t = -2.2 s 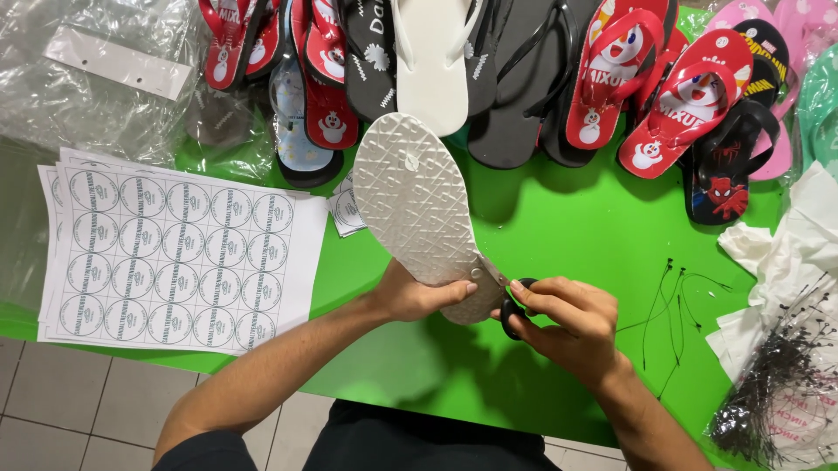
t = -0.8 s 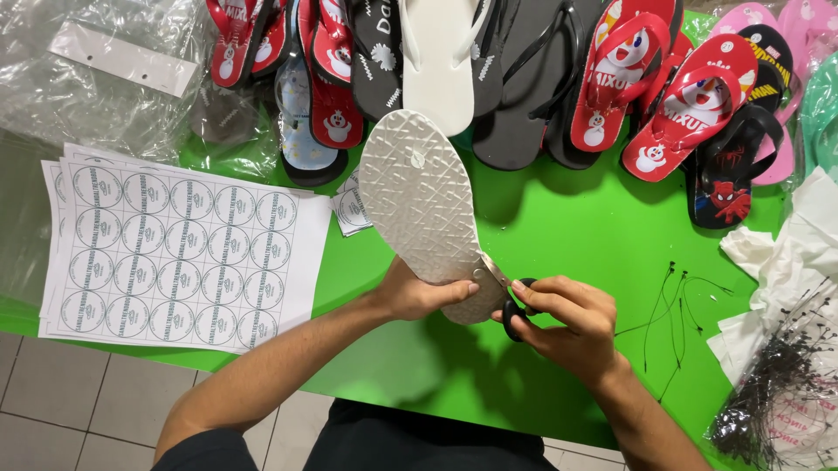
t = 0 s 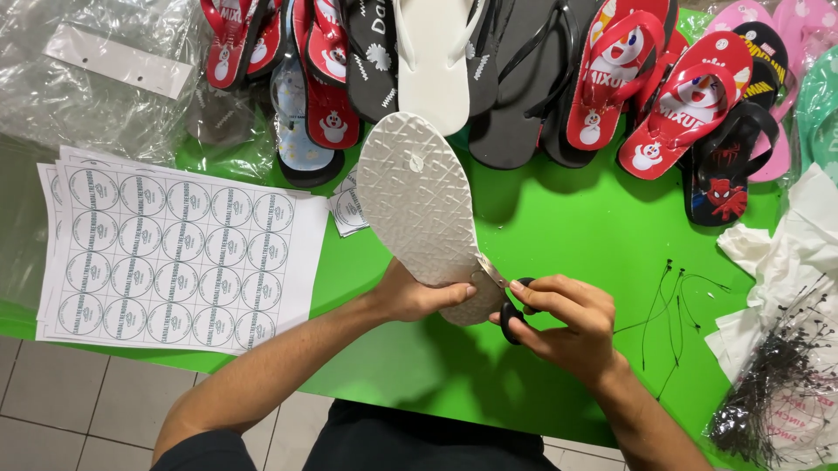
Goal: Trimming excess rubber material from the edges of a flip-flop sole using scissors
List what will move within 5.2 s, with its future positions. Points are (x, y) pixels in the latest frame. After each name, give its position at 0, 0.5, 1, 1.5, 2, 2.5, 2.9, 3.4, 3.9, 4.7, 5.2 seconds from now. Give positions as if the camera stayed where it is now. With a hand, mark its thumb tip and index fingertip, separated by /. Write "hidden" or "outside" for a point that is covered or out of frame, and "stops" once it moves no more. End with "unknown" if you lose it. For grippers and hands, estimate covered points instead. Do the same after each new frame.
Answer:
white flip-flop: (424, 217) (424, 217) (424, 218) (422, 217) (423, 218) (423, 217) (424, 218) (423, 219) (420, 216) (401, 205) (397, 203)
left hand: (475, 291)/(466, 252) (474, 291)/(464, 252) (476, 291)/(464, 250) (473, 290)/(462, 247) (473, 291)/(464, 249) (473, 292)/(463, 249) (473, 293)/(464, 250) (472, 292)/(462, 250) (473, 290)/(463, 249) (456, 270)/(448, 238) (453, 270)/(447, 237)

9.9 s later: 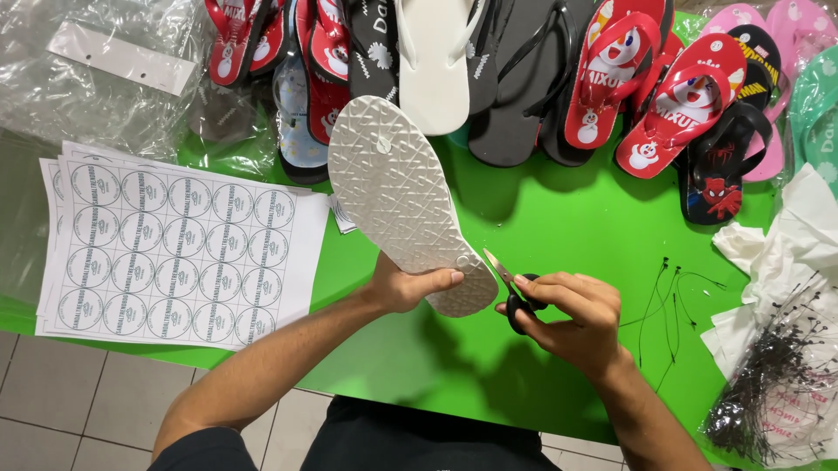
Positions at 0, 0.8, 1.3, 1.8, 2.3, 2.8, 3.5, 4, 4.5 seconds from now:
white flip-flop: (406, 207) (402, 204) (407, 207) (428, 220) (463, 311) (416, 281) (414, 271) (430, 251) (432, 248)
black-handled scissors: (512, 287) (514, 288) (506, 289) (528, 272) (606, 253) (550, 267) (536, 289) (533, 294) (536, 283)
left hand: (460, 275)/(455, 242) (458, 272)/(450, 238) (458, 277)/(454, 244) (459, 298)/(467, 262) (406, 371)/(463, 348) (401, 220)/(439, 302) (424, 227)/(444, 277) (424, 213)/(436, 257) (438, 217)/(445, 203)
right hand: (512, 296)/(511, 282) (513, 301)/(513, 286) (512, 302)/(509, 290) (514, 287)/(529, 261) (577, 278)/(601, 233) (533, 275)/(548, 253) (518, 292)/(532, 284) (521, 290)/(531, 294) (532, 274)/(537, 279)

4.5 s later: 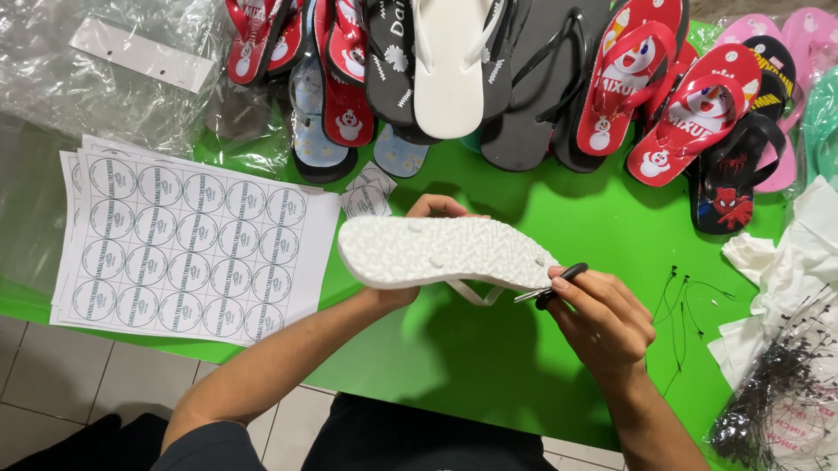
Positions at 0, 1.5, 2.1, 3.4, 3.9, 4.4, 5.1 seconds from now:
white flip-flop: (446, 250) (429, 231) (436, 241) (438, 243) (439, 245) (431, 231) (404, 200)
black-handled scissors: (550, 289) (526, 272) (526, 277) (522, 280) (524, 281) (527, 281) (578, 259)
left hand: (454, 220)/(460, 205) (472, 271)/(455, 175) (486, 288)/(464, 185) (486, 287)/(467, 189) (491, 285)/(471, 192) (479, 277)/(464, 186) (438, 248)/(439, 170)
right hand: (546, 280)/(552, 285) (526, 279)/(530, 262) (526, 286)/(525, 274) (523, 287)/(522, 278) (532, 283)/(525, 280) (523, 289)/(537, 268) (548, 285)/(570, 244)

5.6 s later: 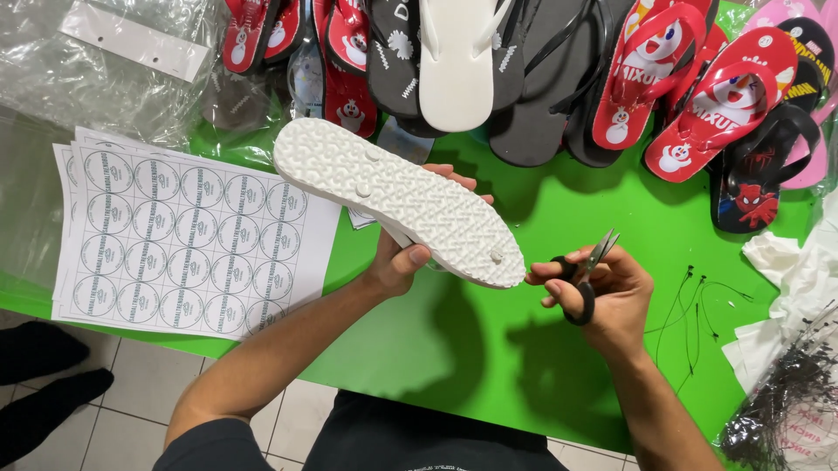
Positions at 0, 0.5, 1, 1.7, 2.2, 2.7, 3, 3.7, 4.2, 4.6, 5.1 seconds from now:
white flip-flop: (403, 200) (413, 202) (422, 210) (402, 208) (407, 206) stops
black-handled scissors: (585, 271) (552, 295) (536, 296) (529, 299) stops
left hand: (422, 258)/(447, 175) (425, 261)/(463, 179) (494, 322)/(487, 194) (477, 310)/(465, 210) (485, 303)/(468, 217) (482, 301)/(465, 218) (480, 300)/(464, 218) (485, 306)/(470, 223) (484, 304)/(468, 222) (482, 298)/(465, 216) (485, 309)/(466, 223)
right hand: (548, 286)/(568, 261) (514, 305)/(535, 274) (510, 302)/(523, 277) (513, 302)/(534, 283) (520, 305)/(531, 289) (520, 310)/(528, 290) (525, 303)/(532, 291) (505, 308)/(531, 293) (516, 309)/(532, 294) (517, 312)/(537, 293) (510, 310)/(530, 289)

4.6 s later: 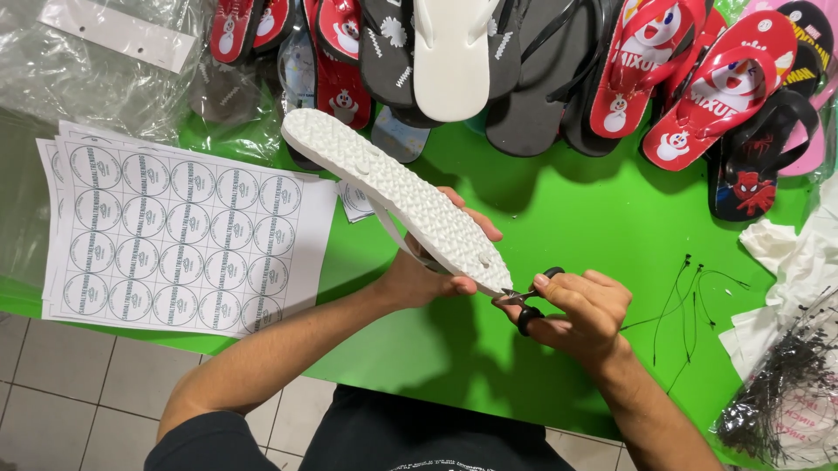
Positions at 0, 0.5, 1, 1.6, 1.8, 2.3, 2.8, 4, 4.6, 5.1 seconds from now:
right hand: (515, 305)/(535, 284) (509, 302)/(528, 281) (517, 296)/(532, 281) (523, 293)/(531, 284) (526, 290)/(531, 284) (516, 304)/(532, 280) (522, 293)/(530, 280) stops

